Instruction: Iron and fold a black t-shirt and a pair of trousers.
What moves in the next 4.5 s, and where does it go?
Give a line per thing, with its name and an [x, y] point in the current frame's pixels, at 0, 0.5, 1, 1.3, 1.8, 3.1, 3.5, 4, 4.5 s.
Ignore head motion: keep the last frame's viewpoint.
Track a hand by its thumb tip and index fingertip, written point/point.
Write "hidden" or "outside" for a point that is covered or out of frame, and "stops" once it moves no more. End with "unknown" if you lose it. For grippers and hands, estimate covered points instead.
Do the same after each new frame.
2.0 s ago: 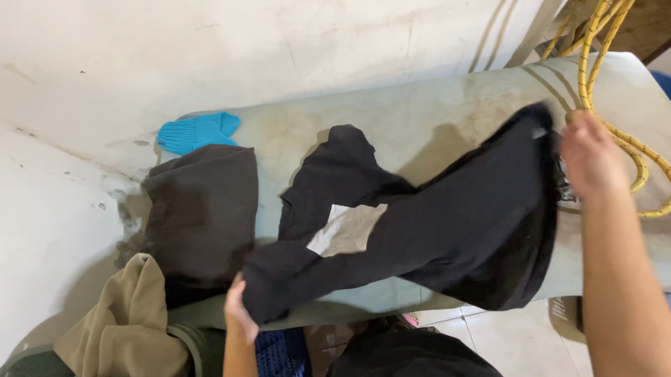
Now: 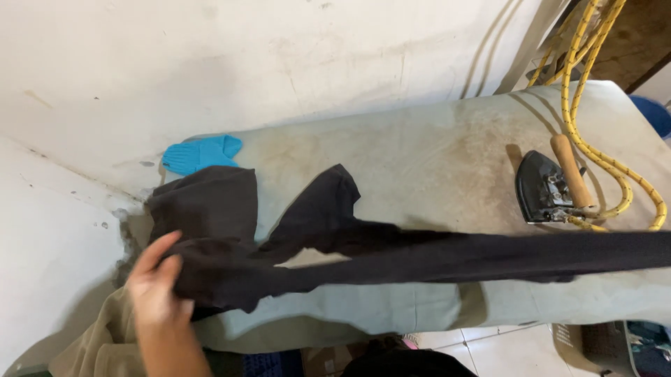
black t-shirt with white square print: [388, 254] [413, 201] [468, 148] [381, 193] [379, 196] [401, 235] [407, 271] [414, 253] [413, 253]
left hand: [176, 263]/[169, 237] [187, 152]/[196, 138] [234, 154]/[205, 127] [343, 240]/[341, 229] [340, 287]/[341, 282] [337, 292]/[325, 290] [311, 341]/[308, 335] [277, 263]/[257, 263] [342, 213]/[335, 206]

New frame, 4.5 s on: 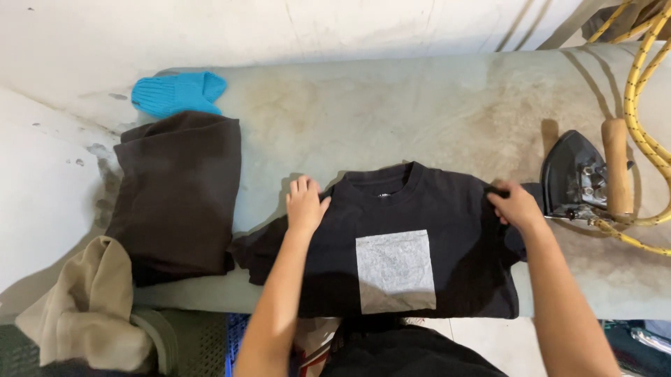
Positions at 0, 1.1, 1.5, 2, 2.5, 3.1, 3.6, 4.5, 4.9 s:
black t-shirt with white square print: [398, 249] [395, 202] [392, 213] [389, 216] [388, 215] [385, 210] [378, 213] [383, 217] [384, 219]
steam iron with wooden handle and yellow hoses: [582, 178] [582, 178] [582, 178] [571, 167] [484, 247] [436, 130] [386, 149] [320, 236] [433, 263]
left hand: [323, 197]/[315, 188] [321, 215]/[304, 194] [300, 282]/[291, 279] [300, 310]/[294, 308] [278, 217]/[283, 221] [260, 172]/[238, 166] [287, 158]/[278, 153] [296, 285]/[295, 288] [291, 282]/[290, 283]
right hand: [497, 192]/[503, 184] [487, 223]/[500, 204] [505, 271]/[511, 268] [595, 167]/[610, 166] [505, 251]/[507, 232] [444, 126]/[452, 107] [386, 143]/[389, 143] [312, 237]/[321, 238] [439, 267]/[445, 261]

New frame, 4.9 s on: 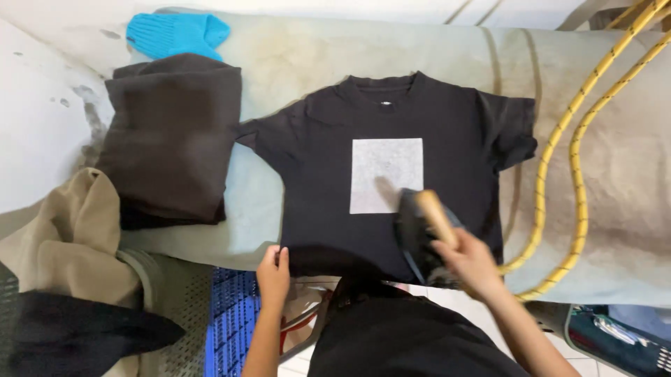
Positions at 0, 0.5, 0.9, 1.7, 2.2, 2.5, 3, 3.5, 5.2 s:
black t-shirt with white square print: [388, 188] [392, 187] [401, 193] [400, 158] [399, 177] [395, 176] [394, 180] [383, 170] [394, 174]
steam iron with wooden handle and yellow hoses: [430, 239] [564, 212] [576, 216] [576, 216] [567, 219] [554, 220] [363, 174] [312, 201] [540, 202]
left hand: [285, 248]/[284, 250] [286, 246]/[284, 248] [279, 202]/[274, 195] [301, 217]/[292, 220] [285, 245]/[282, 246] [286, 244]/[283, 247] [283, 249]/[286, 248] [253, 246]/[257, 246] [294, 229]/[287, 230]
right hand: [437, 241]/[443, 237] [580, 207]/[593, 197] [535, 200]/[539, 198] [497, 214]/[510, 215] [567, 219]/[590, 218] [572, 219]/[588, 224] [364, 165]/[363, 159] [300, 208]/[310, 207] [563, 193]/[575, 171]

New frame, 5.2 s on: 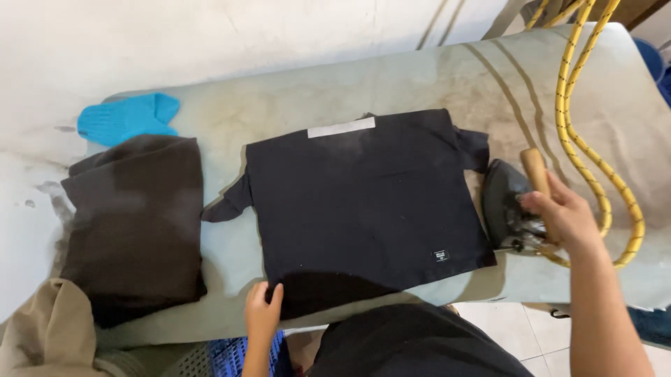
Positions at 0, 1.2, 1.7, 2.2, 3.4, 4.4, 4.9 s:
black t-shirt with white square print: [365, 209] [468, 205] [392, 173] [395, 164] [374, 203] [388, 222] [368, 116]
steam iron with wooden handle and yellow hoses: [516, 206] [567, 170] stops
left hand: [279, 284]/[272, 285] [306, 202]/[296, 199] [91, 132]/[108, 128] [150, 239]/[132, 221] [233, 171]/[220, 159] [191, 168]/[180, 153] [94, 49]/[66, 29]

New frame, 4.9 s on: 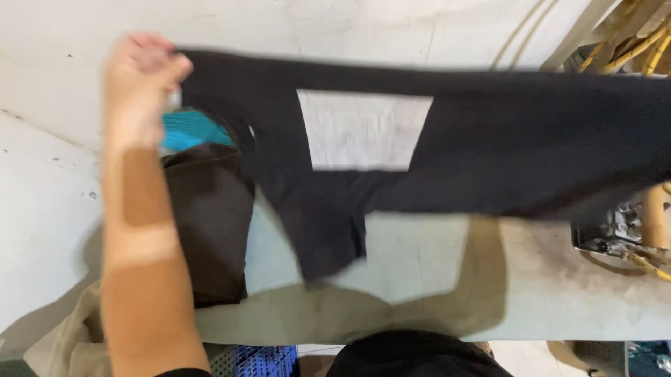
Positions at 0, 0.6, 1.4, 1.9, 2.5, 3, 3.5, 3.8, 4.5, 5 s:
black t-shirt with white square print: [419, 141] [421, 173] [418, 213] [423, 216] [422, 222] [426, 221] [430, 218] [426, 219] [431, 220] [419, 238]
left hand: [185, 66]/[166, 49] [257, 211]/[248, 209] [304, 259]/[293, 238] [319, 195]/[306, 182] [289, 253]/[290, 246] [295, 231]/[287, 221] [290, 192]/[282, 185] [289, 161]/[281, 161] [308, 121]/[307, 119] [285, 219]/[286, 212]

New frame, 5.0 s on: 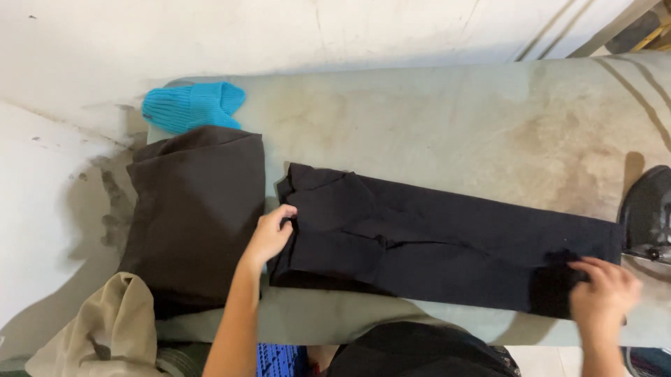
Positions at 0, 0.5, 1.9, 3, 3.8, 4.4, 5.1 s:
black t-shirt with white square print: [440, 243] [446, 254] [449, 249] [362, 233] [416, 211] [438, 216] [428, 219]
steam iron with wooden handle and yellow hoses: [650, 215] [650, 215] [650, 215] [650, 215] [650, 215] [670, 216] [521, 193]
left hand: [294, 220]/[295, 212] [308, 196]/[301, 190] [297, 165]/[290, 166] [293, 211]/[292, 191] [349, 192]/[374, 189] [396, 275]/[383, 270] [382, 138]/[379, 139]
right hand: [588, 281]/[575, 269] [383, 212]/[378, 192] [586, 268]/[623, 279] [423, 245]/[433, 213] [422, 305]/[388, 274] outside [546, 199]/[550, 178]

